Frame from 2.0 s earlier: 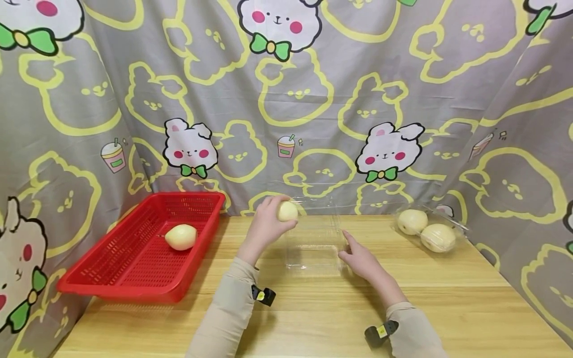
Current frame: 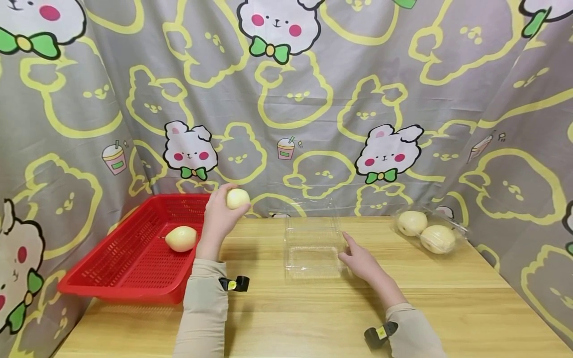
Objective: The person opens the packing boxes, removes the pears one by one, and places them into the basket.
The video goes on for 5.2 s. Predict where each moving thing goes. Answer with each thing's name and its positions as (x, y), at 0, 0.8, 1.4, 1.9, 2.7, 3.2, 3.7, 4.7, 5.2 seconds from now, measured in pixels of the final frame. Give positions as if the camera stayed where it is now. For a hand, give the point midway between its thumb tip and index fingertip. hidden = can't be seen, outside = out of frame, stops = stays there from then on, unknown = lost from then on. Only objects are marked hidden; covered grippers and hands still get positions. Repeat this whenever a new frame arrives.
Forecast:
pale yellow pear: (237, 199) (231, 191) (219, 181) (210, 182) (181, 186) (172, 197) (166, 205) (153, 226) (154, 237)
left hand: (241, 196) (235, 188) (221, 179) (211, 181) (183, 185) (175, 195) (168, 204) (154, 220) (156, 231)

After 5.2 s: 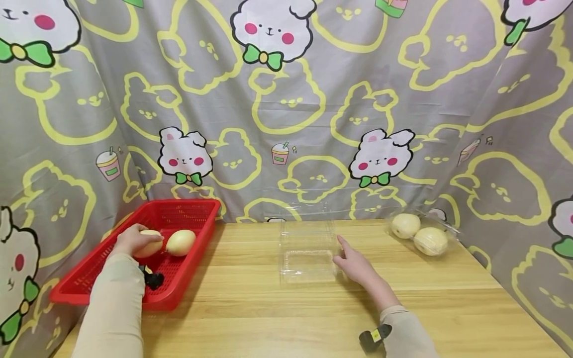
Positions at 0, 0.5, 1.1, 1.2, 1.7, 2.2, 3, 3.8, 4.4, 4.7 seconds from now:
left hand: (150, 236) (154, 250) (151, 245) (150, 243) (144, 237) (139, 234) (130, 212) (161, 188) (187, 192) (203, 196)

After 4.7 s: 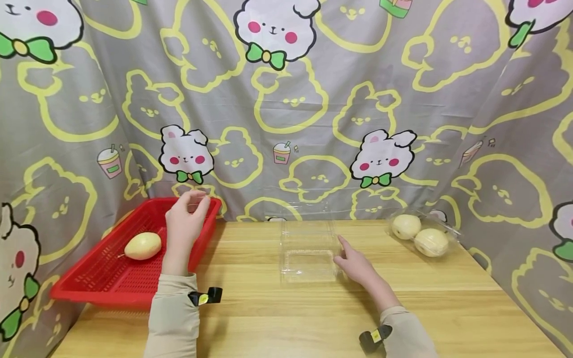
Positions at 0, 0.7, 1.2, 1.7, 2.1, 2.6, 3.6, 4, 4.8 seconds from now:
left hand: (205, 195) (241, 201) (249, 203) (271, 210) (301, 223) (337, 229) (391, 230) (389, 227) (382, 234)
right hand: (339, 247) (339, 247) (340, 241) (365, 230) (394, 223) (441, 221) (464, 237) (458, 237) (458, 240)

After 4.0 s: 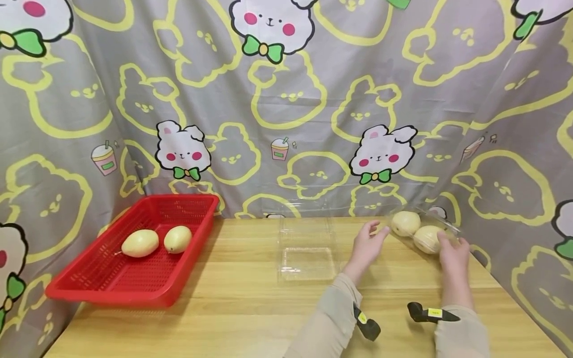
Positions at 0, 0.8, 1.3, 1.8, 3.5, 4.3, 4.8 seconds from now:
empty clear plastic clamshell box: (306, 248) (306, 248) (306, 248) (306, 248) (306, 248) (291, 252) (274, 252)
clear plastic box with two pears: (419, 231) (419, 234) (416, 239) (414, 242) (401, 247) (375, 246) (361, 244)
left hand: (389, 225) (381, 232) (386, 236) (387, 239) (381, 247) (356, 248) (341, 243)
right hand: (459, 235) (458, 238) (457, 242) (452, 243) (433, 246) (409, 243) (394, 238)

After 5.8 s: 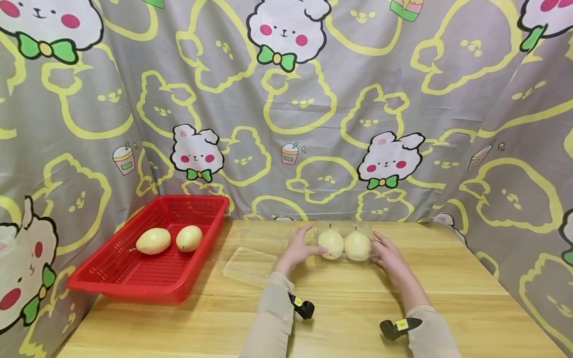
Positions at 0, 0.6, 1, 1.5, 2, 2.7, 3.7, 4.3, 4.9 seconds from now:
left hand: (320, 237) (321, 232) (322, 240) (324, 243) (324, 243) (327, 249) stops
right hand: (375, 238) (375, 238) (381, 239) (383, 240) (383, 238) (383, 239) (386, 219) (357, 240) (351, 253)

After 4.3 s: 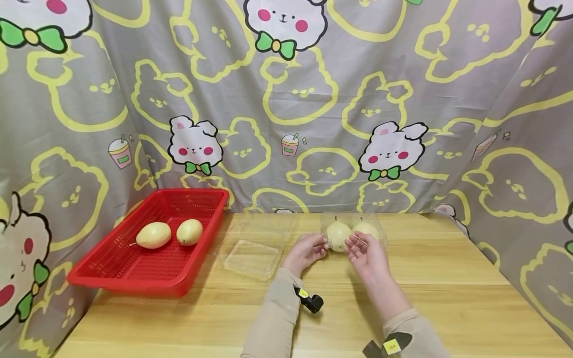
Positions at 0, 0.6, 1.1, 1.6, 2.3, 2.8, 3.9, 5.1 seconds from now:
right hand: (360, 233) (354, 246) (351, 245) (345, 246) stops

